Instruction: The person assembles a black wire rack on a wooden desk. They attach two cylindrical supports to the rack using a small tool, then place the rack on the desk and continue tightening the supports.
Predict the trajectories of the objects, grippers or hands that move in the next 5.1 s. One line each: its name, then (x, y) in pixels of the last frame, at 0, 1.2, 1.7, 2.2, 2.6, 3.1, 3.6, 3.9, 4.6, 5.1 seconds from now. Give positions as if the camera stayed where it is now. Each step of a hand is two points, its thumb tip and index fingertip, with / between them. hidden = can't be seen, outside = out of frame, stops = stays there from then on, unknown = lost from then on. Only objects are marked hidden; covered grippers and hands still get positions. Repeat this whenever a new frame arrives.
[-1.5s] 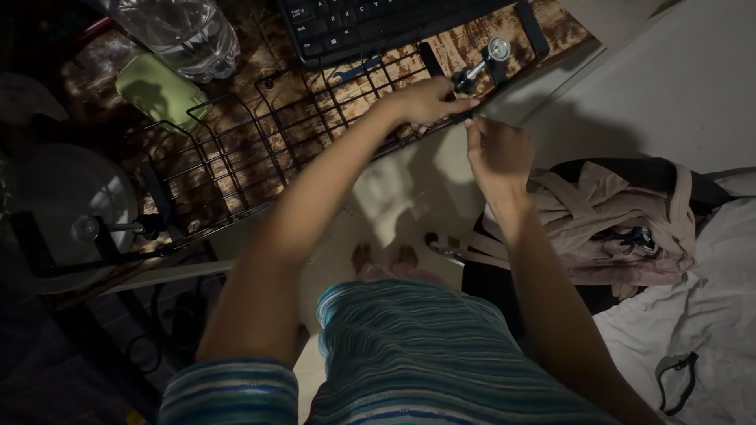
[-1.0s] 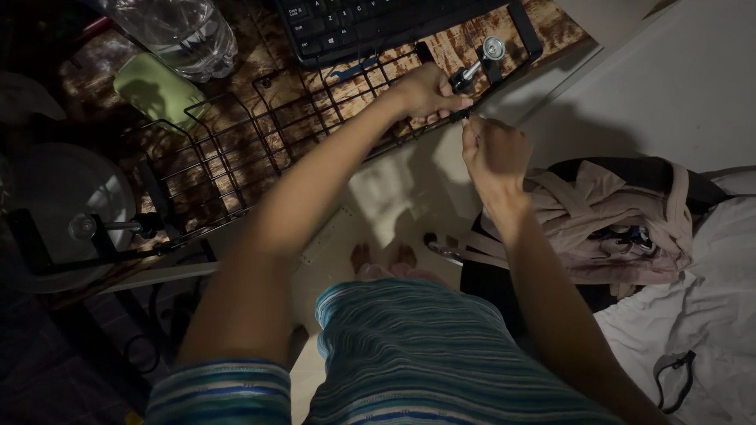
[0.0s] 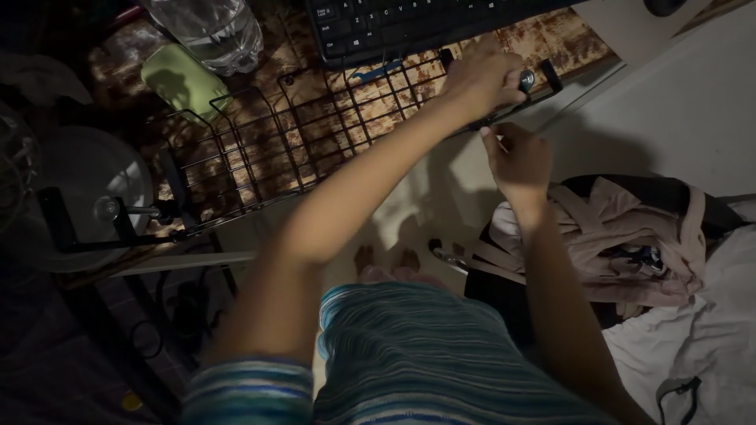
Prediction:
black wire rack: (310, 142) (300, 144) (304, 155) (310, 150) (294, 112) stops
black clamp support with silver screw: (528, 89) (524, 40) (535, 46) (532, 23) (345, 83) stops
small metal hex key: (495, 133) (499, 135) (524, 106) (515, 77) (380, 12) hidden hidden hidden (237, 224) (243, 213)
left hand: (522, 92)/(505, 82) (527, 52)/(504, 54) (519, 71)/(507, 60) (507, 42)/(501, 29) (326, 21)/(317, 12) (301, 41)/(301, 40) (296, 43)/(296, 40) (284, 64)/(280, 60) (184, 208)/(173, 212) (210, 196)/(201, 202)
right hand: (483, 127)/(490, 130) (493, 129)/(499, 129) (504, 93)/(510, 99) (499, 65)/(504, 69) (363, 20)/(373, 14) (333, 39)/(330, 30) (332, 32)/(335, 29) (290, 28)/(299, 32) (212, 228)/(218, 224) (234, 213)/(239, 214)

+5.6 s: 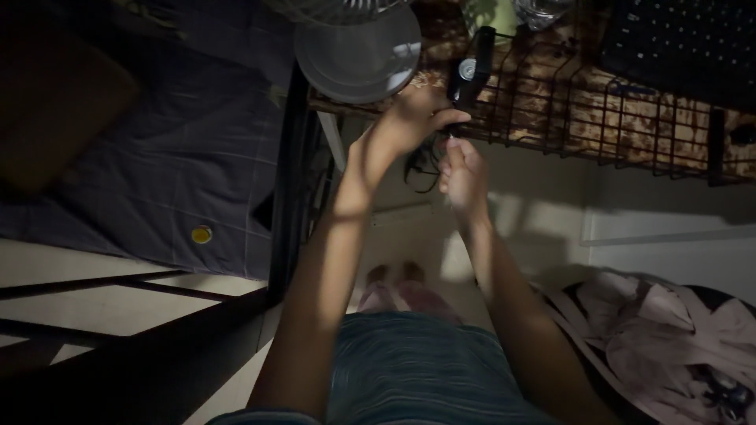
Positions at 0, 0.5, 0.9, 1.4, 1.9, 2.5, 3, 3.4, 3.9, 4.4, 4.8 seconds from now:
black clamp support with silver screw: (471, 73) (482, 68) (485, 67) (483, 64) (478, 70) (480, 65) (474, 65) stops
left hand: (466, 116)/(443, 117) (472, 117)/(440, 124) (453, 112)/(455, 113) (455, 111)/(455, 116) (455, 117)/(439, 119) (453, 111)/(431, 116) (451, 106)/(445, 113) (449, 105)/(443, 110) (455, 109)/(437, 112) (451, 109)/(434, 111) (454, 104)/(440, 105)
right hand: (454, 139)/(440, 147) (458, 138)/(445, 145) (460, 136)/(448, 141) (460, 133)/(448, 137) (452, 136)/(451, 142) (454, 130)/(453, 137) (456, 126)/(448, 127) (452, 125)/(445, 134) stops

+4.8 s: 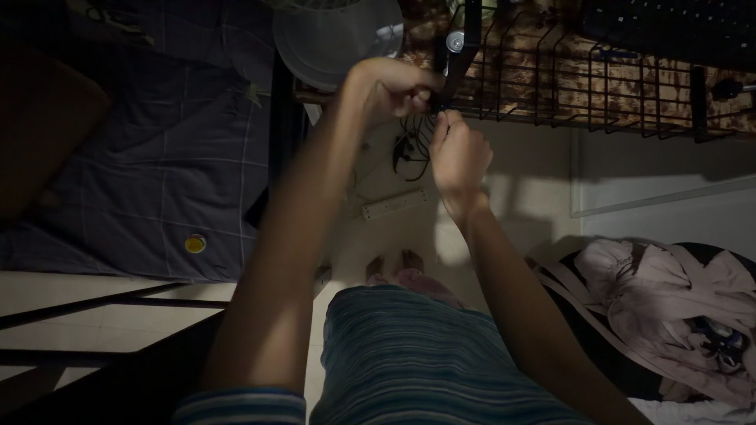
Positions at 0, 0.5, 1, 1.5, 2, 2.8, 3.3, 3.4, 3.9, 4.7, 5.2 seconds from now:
black clamp support with silver screw: (459, 45) (460, 44) (460, 45) (459, 46) (458, 48) (460, 48) (457, 44) (459, 46) (441, 50) (426, 39) (424, 41)
small metal hex key: (445, 116) (446, 114) (446, 116) (445, 116) (443, 117) (446, 119) (446, 120) (450, 127) (438, 100) (433, 125) (441, 126)
left hand: (442, 89)/(428, 91) (442, 89)/(427, 93) (440, 94)/(417, 97) (438, 94)/(419, 99) (438, 93)/(420, 100) (437, 97)/(427, 105) (429, 102)/(437, 100) (430, 101)/(439, 100) (435, 81)/(438, 79) (423, 63)/(419, 56) (413, 71)/(409, 64)
right hand: (442, 114)/(442, 124) (442, 113)/(443, 123) (442, 114)/(442, 125) (440, 114)/(441, 125) (440, 114)/(441, 124) (442, 116)/(443, 125) (442, 115)/(441, 120) (444, 113)/(442, 119) (436, 112)/(437, 106) (434, 130)/(432, 129) (442, 130)/(438, 131)

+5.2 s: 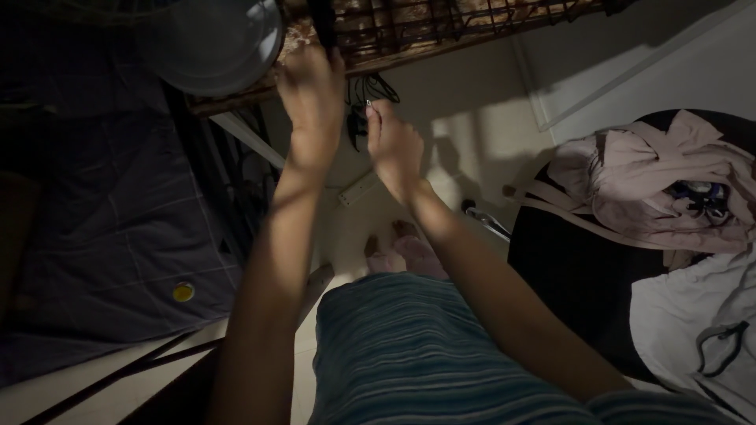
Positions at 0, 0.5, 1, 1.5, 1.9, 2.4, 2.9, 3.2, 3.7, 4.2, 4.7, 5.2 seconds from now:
black clamp support with silver screw: (323, 24) (308, 22) (250, 2) stops
left hand: (323, 59)/(315, 55) (327, 59)/(306, 51) (422, 106)/(415, 112) (474, 141)/(477, 135) (476, 135)/(477, 131) (474, 131)/(477, 120) (465, 158)/(464, 151) (465, 161)/(462, 148) (459, 164)/(459, 152) (468, 152)/(469, 140) (448, 171)/(444, 168) (443, 161)/(444, 160)
right hand: (371, 109)/(370, 111) (378, 107)/(378, 107) (427, 107)/(434, 113) (493, 146)/(496, 146) (486, 143)/(487, 147) (521, 139)/(525, 144) (533, 145)/(537, 143) (528, 152)/(534, 145) (537, 139)/(544, 142) (492, 142)/(491, 144) (468, 168)/(462, 161) (451, 170)/(446, 167)

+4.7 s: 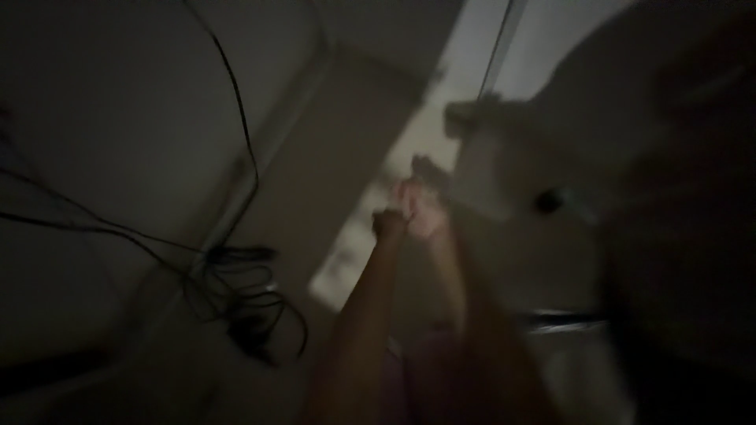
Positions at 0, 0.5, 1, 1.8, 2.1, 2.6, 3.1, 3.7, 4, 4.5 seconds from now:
left hand: (397, 204)/(390, 202) (349, 320)/(353, 306) unknown
right hand: (418, 181)/(404, 177) (386, 289)/(374, 283) unknown

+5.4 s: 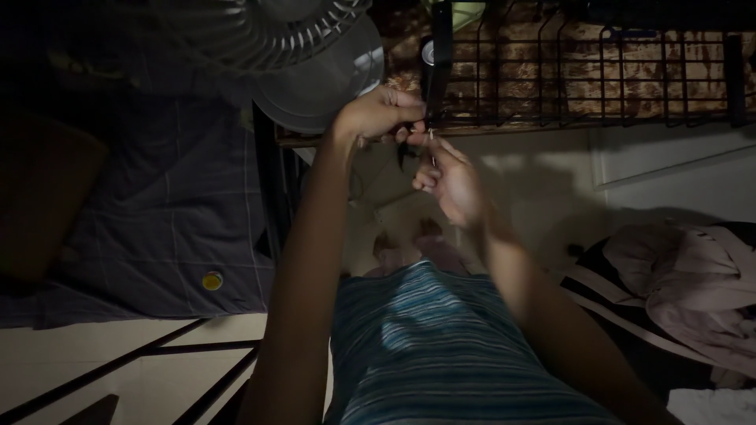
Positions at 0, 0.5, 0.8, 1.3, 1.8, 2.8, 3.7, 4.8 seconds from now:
black clamp support with silver screw: (437, 59) (447, 57) (447, 58) (442, 59) (439, 60) (438, 60) (381, 71) (432, 52)
small metal hex key: (431, 148) (435, 148) (435, 140) (430, 137) (425, 136) (428, 130) stops
left hand: (424, 109)/(425, 121) (430, 107)/(426, 123) (431, 108)/(427, 124) (428, 112)/(424, 120) (426, 113)/(419, 122) (423, 110)/(419, 111) (411, 101)/(413, 106) (416, 105)/(419, 94)
right hand: (433, 139)/(411, 141) (438, 137)/(419, 140) (438, 132)/(426, 144) (435, 155)/(428, 142) (435, 153)/(433, 146) (431, 132)/(420, 142) (424, 129)/(417, 134) (434, 122)/(421, 126)

